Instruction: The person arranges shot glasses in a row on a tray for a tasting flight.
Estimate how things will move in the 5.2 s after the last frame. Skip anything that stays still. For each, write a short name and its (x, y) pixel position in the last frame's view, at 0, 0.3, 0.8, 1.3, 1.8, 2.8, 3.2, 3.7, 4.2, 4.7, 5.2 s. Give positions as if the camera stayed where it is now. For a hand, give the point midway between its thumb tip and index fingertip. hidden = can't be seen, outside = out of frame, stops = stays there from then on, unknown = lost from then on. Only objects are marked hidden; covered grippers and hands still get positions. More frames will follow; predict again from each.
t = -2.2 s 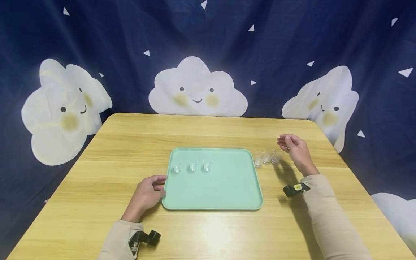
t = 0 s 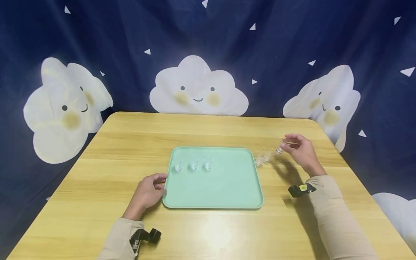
clear shot glass: (282, 148) (280, 146) (274, 145) (262, 146) (248, 150) (231, 157) (226, 161) (224, 163) stops
right hand: (283, 140) (281, 138) (272, 139) (260, 140) (246, 145) (228, 154) (223, 158) (220, 160) (219, 161) (220, 162) (232, 153)

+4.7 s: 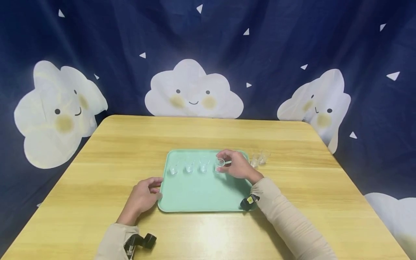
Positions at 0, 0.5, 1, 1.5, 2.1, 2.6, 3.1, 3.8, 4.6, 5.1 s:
clear shot glass: (263, 160) (263, 160) (263, 160) (263, 160) (263, 160) (263, 160) (263, 158) (266, 154) (265, 149) (262, 147)
right hand: (215, 165) (228, 156) (247, 146) (267, 140) (269, 147) (265, 153) (263, 154) (267, 149) (266, 144) (263, 143)

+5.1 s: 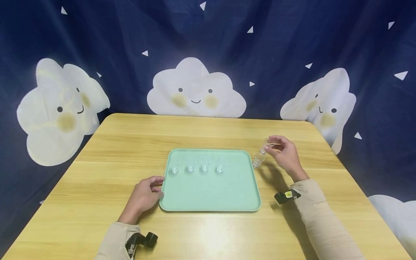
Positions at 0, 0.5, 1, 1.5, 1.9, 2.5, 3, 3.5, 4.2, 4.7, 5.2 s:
clear shot glass: (265, 147) (259, 148) (252, 151) (246, 156) (241, 160) (238, 162) (236, 164) (235, 165) (234, 166) stops
right hand: (266, 143) (259, 144) (252, 146) (246, 152) (240, 155) (236, 159) (234, 162) (232, 165) (231, 166) (237, 162) (251, 150)

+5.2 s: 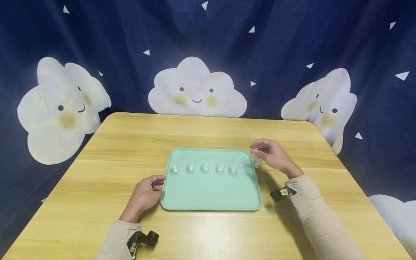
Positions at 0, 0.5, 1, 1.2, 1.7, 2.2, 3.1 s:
clear shot glass: (257, 162) (257, 162) (259, 161) (259, 162) (259, 159) (253, 160) (247, 166)
right hand: (252, 149) (260, 150) (257, 157) (256, 158) (258, 154) (255, 154) (246, 162)

